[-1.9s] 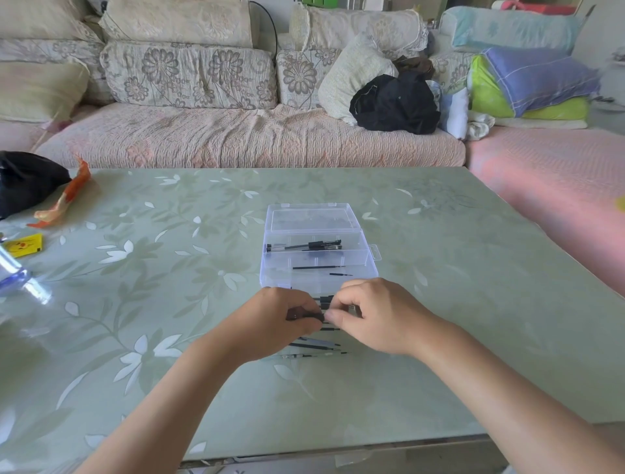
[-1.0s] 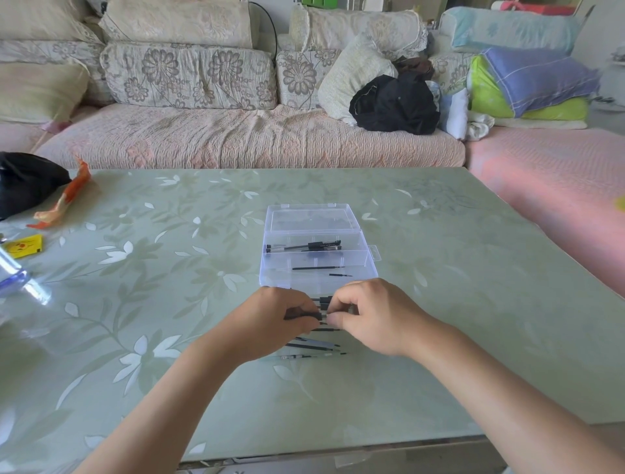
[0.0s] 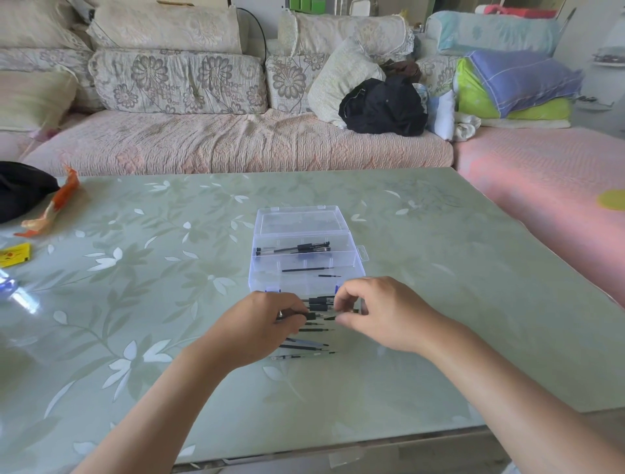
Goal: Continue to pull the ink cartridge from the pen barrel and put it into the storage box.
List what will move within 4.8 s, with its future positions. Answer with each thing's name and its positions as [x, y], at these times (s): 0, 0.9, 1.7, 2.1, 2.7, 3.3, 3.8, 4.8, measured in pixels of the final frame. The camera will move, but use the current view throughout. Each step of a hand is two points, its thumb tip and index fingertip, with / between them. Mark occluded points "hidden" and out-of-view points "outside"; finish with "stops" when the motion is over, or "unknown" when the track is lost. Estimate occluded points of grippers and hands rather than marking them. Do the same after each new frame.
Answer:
clear gel pen with black grip: [289, 316] [288, 316] [299, 235] [291, 250] stops
black pen cap: [335, 318] [330, 315] [331, 232] [315, 246] [321, 248] stops
clear gel pen with black grip: [318, 308] [318, 308] [318, 308] [318, 308] [318, 308] [313, 308] [300, 312] [269, 306]
black pen cap: [338, 308] [338, 308] [338, 308] [338, 308] [338, 308] [334, 307] [324, 310] [344, 302]
left hand: [299, 316]/[307, 319] [305, 316]/[315, 313] [273, 282]/[278, 272] [272, 281]/[284, 272] [285, 285]/[294, 282] [295, 310]/[307, 296] [299, 309]/[310, 308] [274, 309]/[272, 308]
right hand: [337, 316]/[339, 311] [321, 312]/[325, 325] [324, 232]/[318, 231] [311, 245]/[305, 243] [322, 288]/[314, 286] [331, 304]/[321, 303] [315, 311]/[317, 317] [363, 305]/[329, 305]

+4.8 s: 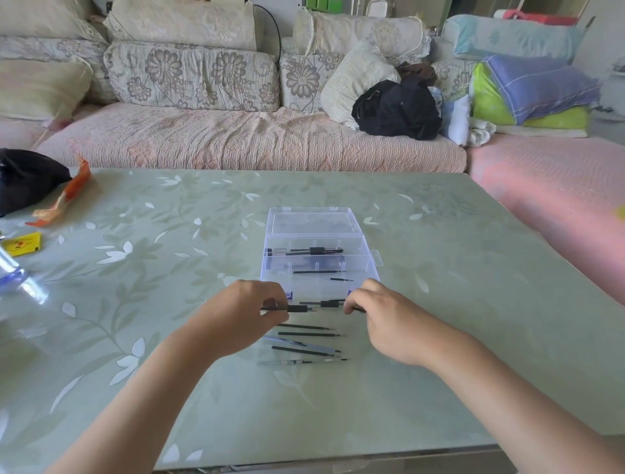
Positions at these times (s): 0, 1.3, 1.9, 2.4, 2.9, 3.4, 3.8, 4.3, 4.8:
clear gel pen with black grip: [279, 308] [300, 310] [298, 318] [298, 316] [301, 315] [300, 317] [281, 311] [238, 285] [284, 311]
black pen cap: [357, 308] hidden hidden hidden hidden hidden hidden [366, 324] [366, 324]
small silver pen tip cone: [312, 309] hidden [331, 316] [331, 315] [329, 315] [331, 314] [335, 313] [341, 311] [347, 309]
left hand: [286, 312]/[285, 311] [304, 308]/[309, 312] [312, 323]/[310, 313] [311, 315]/[311, 310] [311, 310]/[307, 312] [304, 308]/[301, 322] [298, 310]/[300, 312] [251, 286]/[255, 284] [298, 308]/[303, 306]
right hand: [378, 312]/[342, 310] [327, 309]/[327, 313] [327, 312]/[327, 312] [328, 314]/[329, 313] [327, 314]/[329, 315] [328, 312]/[328, 312] [338, 304]/[334, 308] [363, 296]/[362, 305] [344, 306]/[341, 306]

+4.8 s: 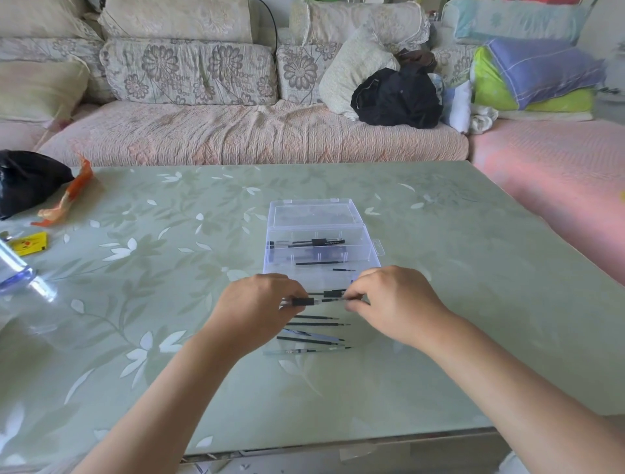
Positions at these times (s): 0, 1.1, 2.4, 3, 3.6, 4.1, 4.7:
clear gel pen with black grip: [287, 302] [281, 288] [272, 285] [278, 282] [281, 300] [292, 298] [299, 302]
small silver pen tip cone: [350, 298] [357, 323] [357, 323] [357, 323] [357, 323] [357, 323] [346, 292]
black ink cartridge: [327, 300] [310, 323] stops
nearly empty clear ink cartridge: [333, 270] [333, 270] [325, 282] [328, 281] [320, 293] [320, 285] [318, 295]
left hand: [301, 299]/[306, 296] [290, 289]/[297, 281] [270, 280]/[296, 282] [273, 281]/[300, 281] [287, 301]/[316, 294] [299, 292]/[322, 286] [305, 298]/[327, 294]
right hand: [347, 295]/[344, 296] [351, 259]/[342, 252] [355, 282]/[352, 285] [359, 281]/[358, 285] [344, 294]/[338, 294] [365, 303]/[355, 295] [349, 293]/[347, 293]

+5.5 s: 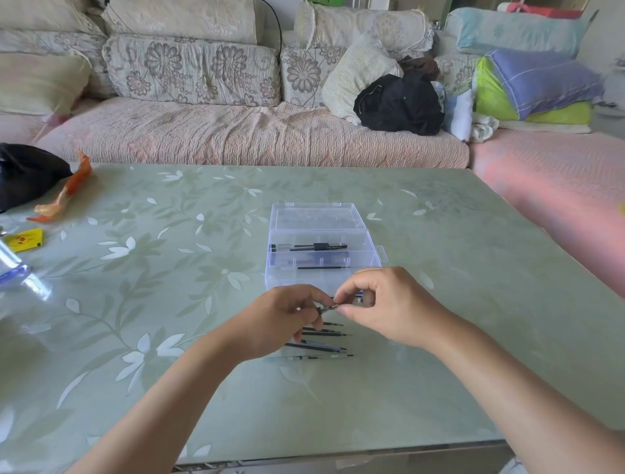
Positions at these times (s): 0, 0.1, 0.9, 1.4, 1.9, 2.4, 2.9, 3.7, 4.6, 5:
clear gel pen with black grip: [307, 313] [307, 316] [297, 310] [296, 314] [299, 315] [300, 312] [288, 300] [300, 307] [305, 311] [318, 286]
black pen cap: [376, 321] [376, 321] [376, 321] [376, 321] [376, 321] [376, 321] [376, 321] [356, 300] [343, 309] [349, 288]
small silver pen tip cone: [335, 306] [331, 310] [330, 309] [328, 317] [329, 319] [328, 315] [318, 301] [329, 310] hidden hidden
left hand: [311, 311]/[334, 308] [310, 313]/[332, 306] [311, 311]/[321, 314] [315, 319]/[317, 326] [319, 321]/[321, 325] [318, 315]/[321, 319] [307, 297]/[311, 302] [313, 307]/[318, 309] [310, 310]/[314, 315] [310, 297]/[318, 272]
right hand: [340, 307]/[337, 306] [337, 311]/[334, 307] [328, 321]/[333, 304] [327, 319]/[336, 310] [329, 311]/[343, 321] [331, 315]/[337, 318] [364, 278]/[366, 292] [350, 304]/[347, 304] [331, 308]/[331, 319] [339, 287]/[326, 284]

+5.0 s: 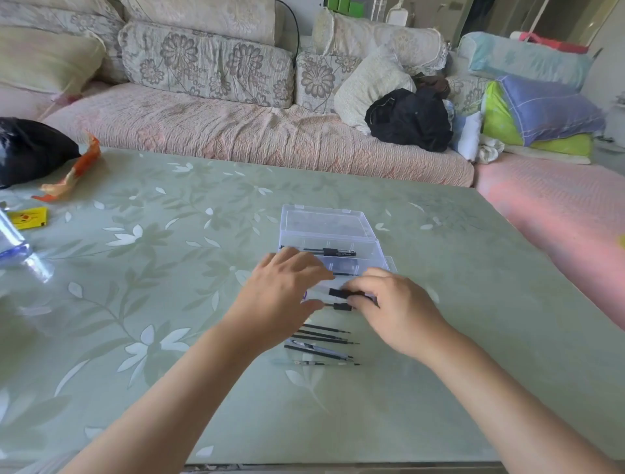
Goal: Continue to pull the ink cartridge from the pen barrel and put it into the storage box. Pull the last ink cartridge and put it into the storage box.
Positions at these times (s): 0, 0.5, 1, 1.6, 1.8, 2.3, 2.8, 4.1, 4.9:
clear gel pen with black grip: [330, 291] [319, 246] stops
black pen cap: [361, 296] [346, 239] [347, 247] stops
clear gel pen with black grip: [333, 306] [333, 306] [333, 306] [334, 306] [334, 308] [326, 305] [317, 312] stops
black pen cap: [362, 307] [362, 307] [362, 307] [363, 308] [358, 311] [349, 305] [338, 315] [377, 329] hidden
left hand: [322, 302]/[331, 277] [300, 285]/[305, 268] [302, 286]/[311, 268] [318, 311]/[331, 299] [320, 315]/[335, 304] [335, 307]/[332, 304] [332, 312]/[325, 317] [319, 313]/[320, 312] [325, 309]/[320, 316]
right hand: [351, 294]/[338, 290] [346, 239]/[337, 239] [350, 242]/[336, 233] [360, 304]/[347, 300] [359, 311]/[349, 305] [351, 300]/[342, 300] [341, 308]/[342, 317] [374, 325]/[356, 304] [342, 319]/[341, 317]

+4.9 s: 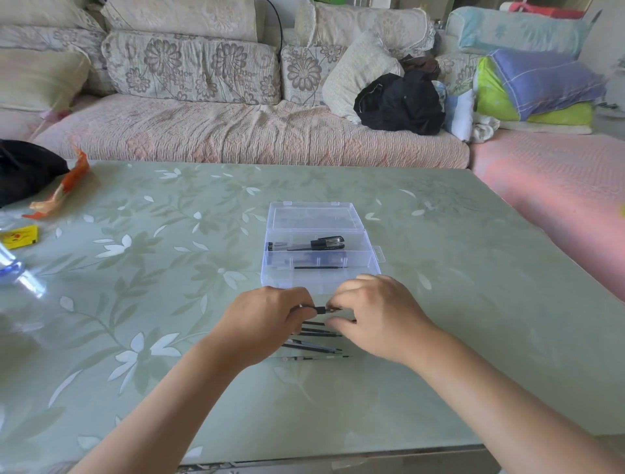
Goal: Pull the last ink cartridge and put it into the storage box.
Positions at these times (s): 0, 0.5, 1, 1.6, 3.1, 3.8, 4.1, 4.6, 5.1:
clear gel pen with black grip: [302, 308] [300, 309] [303, 308] [267, 296] [283, 310] [264, 276] [264, 277] [265, 280] [273, 287]
small silver pen tip cone: [331, 310] [332, 307] [334, 305] [363, 291] hidden [373, 305] [373, 305] [373, 305] hidden
black ink cartridge: hidden hidden hidden [321, 294] [306, 328] stops
black ink cartridge: [318, 267] [318, 267] [318, 267] [318, 267] [318, 267] [318, 267] [314, 270] [317, 265] [333, 287]
left hand: [309, 304]/[306, 311] [313, 307]/[317, 301] [315, 306]/[315, 301] [279, 298]/[279, 298] [292, 305]/[299, 301] [276, 275]/[276, 278] [277, 274]/[276, 278] [282, 275]/[281, 284] [286, 285]/[299, 284]
right hand: [327, 313]/[327, 311] [324, 315]/[321, 298] [333, 305]/[333, 303] [349, 290]/[349, 294] [353, 300]/[351, 301] [324, 267]/[312, 261] [329, 270]/[323, 273] [329, 264]/[327, 265] [347, 286]/[345, 287]

